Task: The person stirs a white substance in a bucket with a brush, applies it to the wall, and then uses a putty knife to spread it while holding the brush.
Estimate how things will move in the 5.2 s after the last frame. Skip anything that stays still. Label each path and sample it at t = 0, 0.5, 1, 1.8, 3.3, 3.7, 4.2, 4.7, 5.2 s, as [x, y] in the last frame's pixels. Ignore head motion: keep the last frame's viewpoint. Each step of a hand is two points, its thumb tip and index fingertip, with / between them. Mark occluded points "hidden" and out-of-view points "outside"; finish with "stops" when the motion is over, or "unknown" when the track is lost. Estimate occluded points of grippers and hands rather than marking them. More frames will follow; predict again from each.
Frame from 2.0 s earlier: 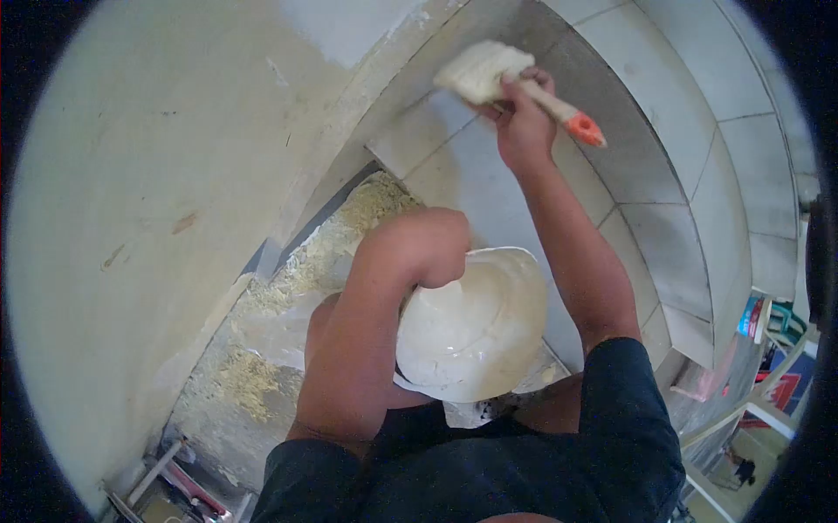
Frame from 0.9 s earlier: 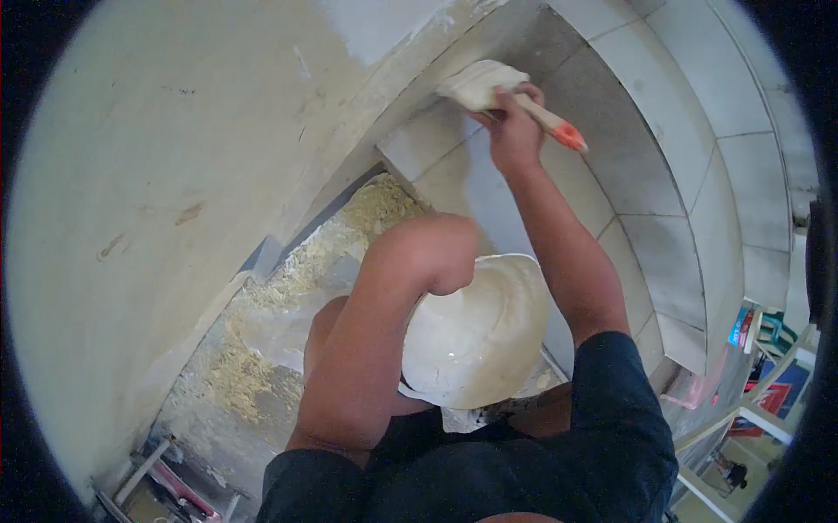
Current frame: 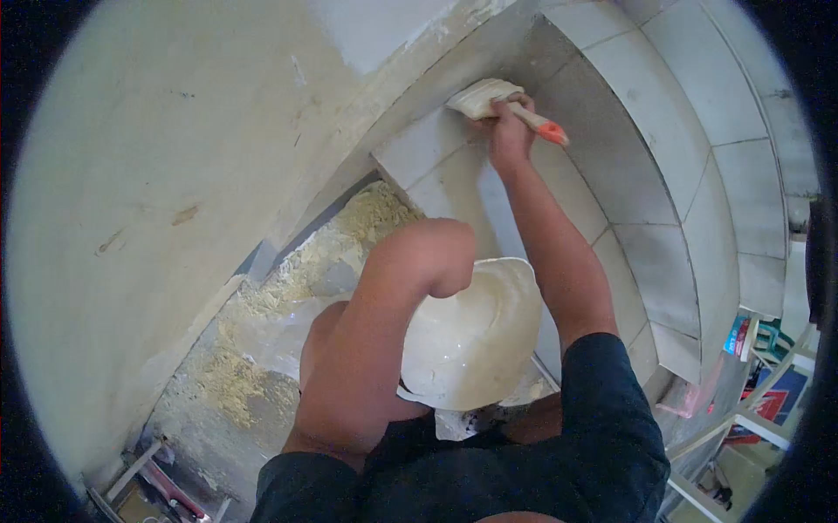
wide paintbrush with orange-tipped handle: [504, 105] [493, 99] [509, 70] [524, 56] [477, 121] [478, 117] [479, 113] [437, 117] [464, 112]
white plastic bucket: [469, 335] [470, 336] [478, 341] [494, 344] [479, 378] [489, 375] [491, 378] [494, 375] [501, 379]
left hand: [440, 283]/[448, 273] [440, 280]/[444, 278] [452, 281]/[456, 280] [474, 279]/[476, 277] [488, 322]/[485, 320] [498, 319]/[497, 317] [503, 323]/[503, 321] [506, 332]/[508, 329] [516, 334]/[519, 332]
right hand: [494, 98]/[512, 91] [483, 88]/[501, 82] [493, 69]/[512, 60] [502, 54]/[528, 45] [452, 117]/[478, 109] [455, 115]/[483, 104] [453, 114]/[477, 105] [414, 126]/[441, 111] [444, 115]/[474, 103]

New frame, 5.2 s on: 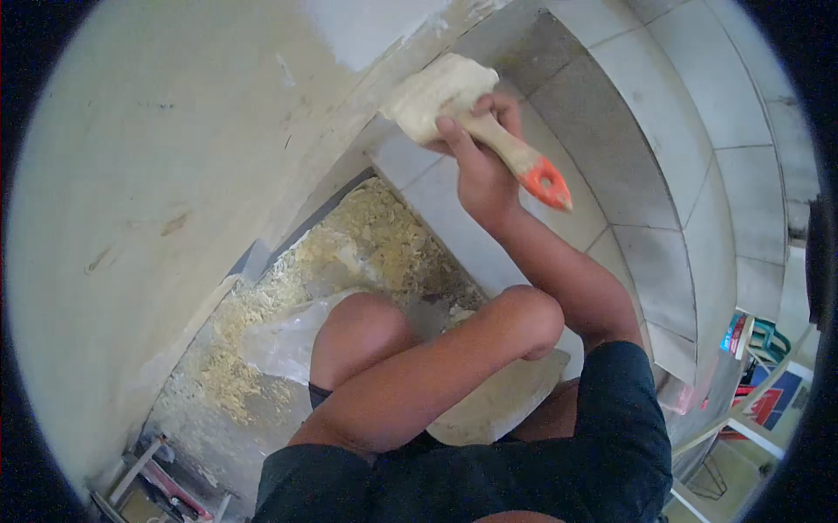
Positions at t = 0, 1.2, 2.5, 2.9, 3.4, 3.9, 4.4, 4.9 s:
wide paintbrush with orange-tipped handle: [463, 115] [691, 139] [620, 281] [553, 244] [537, 232] [577, 238] [592, 246] [616, 239]
white plastic bucket: [498, 387] [517, 331] [533, 265] [536, 270] [533, 270] [526, 249] [513, 244] [520, 245]
left hand: [513, 343]/[516, 339] [489, 280]/[488, 268] [547, 194]/[515, 200] [569, 205]/[529, 213] [568, 199]/[526, 211] [532, 174]/[508, 190] [497, 210]/[486, 194] [495, 210]/[495, 192]
right hand: [442, 118]/[474, 105] [712, 152]/[716, 113] [611, 289]/[612, 273] [546, 261]/[546, 240] [532, 253]/[534, 231] [569, 247]/[577, 238] [612, 248]/[594, 197] [637, 253]/[615, 217]

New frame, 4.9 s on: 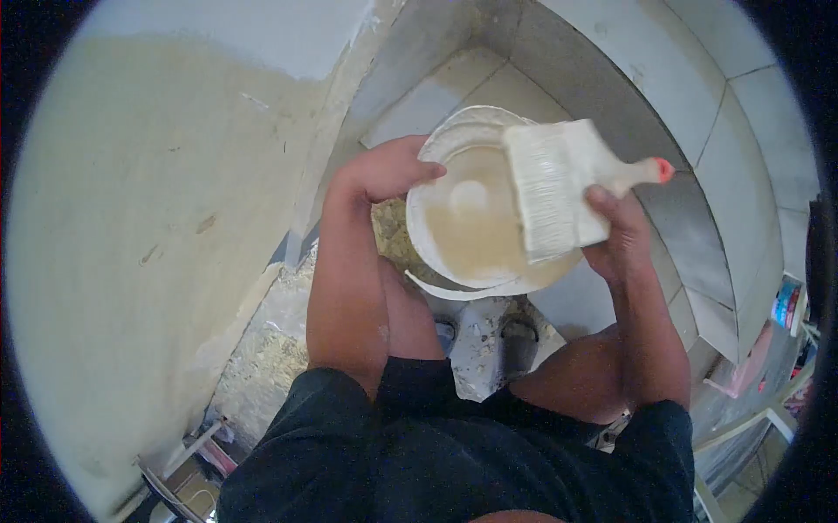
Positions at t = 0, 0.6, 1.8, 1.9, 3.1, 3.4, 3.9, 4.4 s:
wide paintbrush with orange-tipped handle: [576, 180] [578, 206] [622, 364] [611, 375] [581, 478] [533, 397] [460, 330] [440, 159]
white plastic bucket: [484, 201] [506, 191] [528, 318] [523, 341] [482, 370] [449, 311] [385, 280] [298, 347]
left hand: [445, 171]/[455, 155] [458, 164]/[465, 149] [473, 333]/[462, 328] [466, 355]/[455, 346] [406, 403]/[408, 382] [370, 342]/[378, 334] [321, 301]/[339, 299] [234, 362]/[251, 365]
right hand: [595, 190]/[579, 157] [558, 224]/[578, 161] [602, 376]/[637, 327] [589, 391]/[627, 342] [564, 486]/[610, 442] [501, 413]/[549, 362] [464, 340]/[498, 295] [428, 154]/[464, 139]

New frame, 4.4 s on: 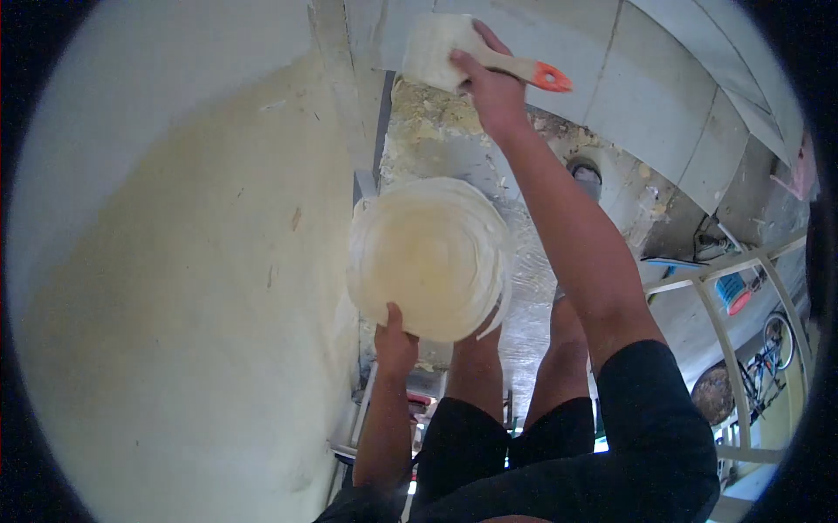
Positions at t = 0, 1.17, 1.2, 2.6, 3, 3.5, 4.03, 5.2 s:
wide paintbrush with orange-tipped handle: [465, 55] [415, 40] [422, 42] [412, 48] [421, 47] [423, 29] [388, 16] outside
white plastic bucket: [429, 259] [391, 299] [391, 299] [387, 316] [395, 316] [399, 318] [391, 319] [420, 299]
left hand: [389, 304]/[400, 296] [345, 336]/[356, 325] [343, 335]/[356, 323] [341, 349]/[353, 338] [348, 348]/[360, 335] [355, 353]/[362, 337] [337, 360]/[358, 342] [367, 353]/[399, 340]
right hand: [455, 57]/[473, 27] [402, 42]/[422, 16] [409, 42]/[429, 17] [397, 51]/[414, 24] [398, 52]/[412, 24] [399, 35]/[416, 5] [368, 23]/outside outside

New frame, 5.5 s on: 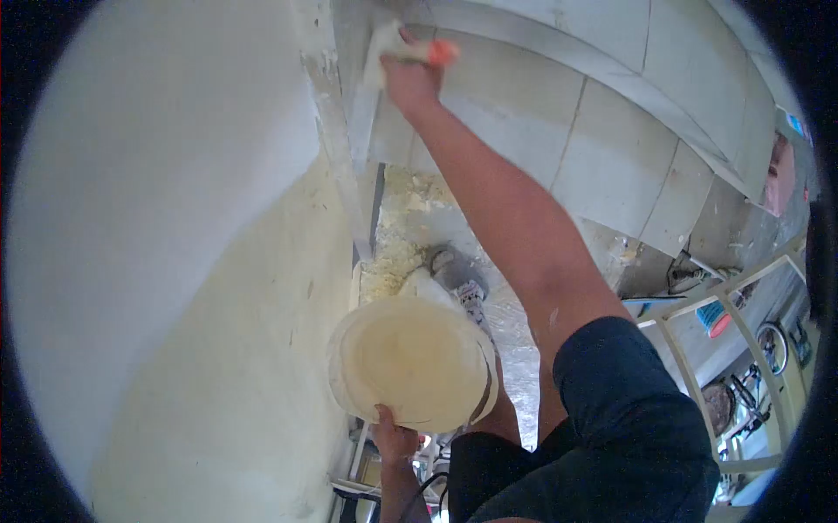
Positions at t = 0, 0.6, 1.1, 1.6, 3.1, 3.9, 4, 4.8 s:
wide paintbrush with orange-tipped handle: [399, 52] [403, 44] [605, 202] [621, 233] [602, 227] [626, 251] [634, 250] [699, 271]
white plastic bucket: [412, 365] [416, 367] [432, 312] [502, 173] [527, 151] [535, 157] stops
left hand: [373, 405]/[392, 395] [375, 410]/[385, 395] [391, 362]/[400, 351] [458, 201]/[458, 202] [507, 188]/[497, 180] [515, 189]/[501, 183] [520, 188]/[504, 182] unknown
right hand: [383, 58]/[401, 33] [380, 52]/[406, 13] [624, 210]/[623, 171] [631, 236]/[638, 203] [607, 231]/[616, 207] [636, 256]/[641, 234] [644, 257]/[650, 233] [706, 278]/[704, 254]

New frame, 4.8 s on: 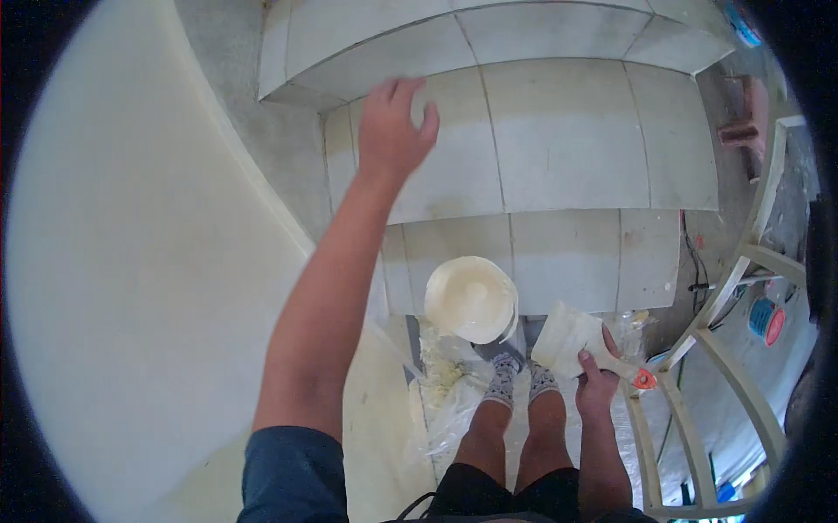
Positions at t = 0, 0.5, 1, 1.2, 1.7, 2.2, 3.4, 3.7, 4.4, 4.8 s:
wide paintbrush with orange-tipped handle: [584, 348] [570, 354] [558, 360] [541, 354] [492, 344] [482, 351] [484, 353] [476, 358] [448, 375] [446, 375]
red putty knife: hidden hidden hidden [386, 291] [377, 260] [374, 272] [366, 264] stops

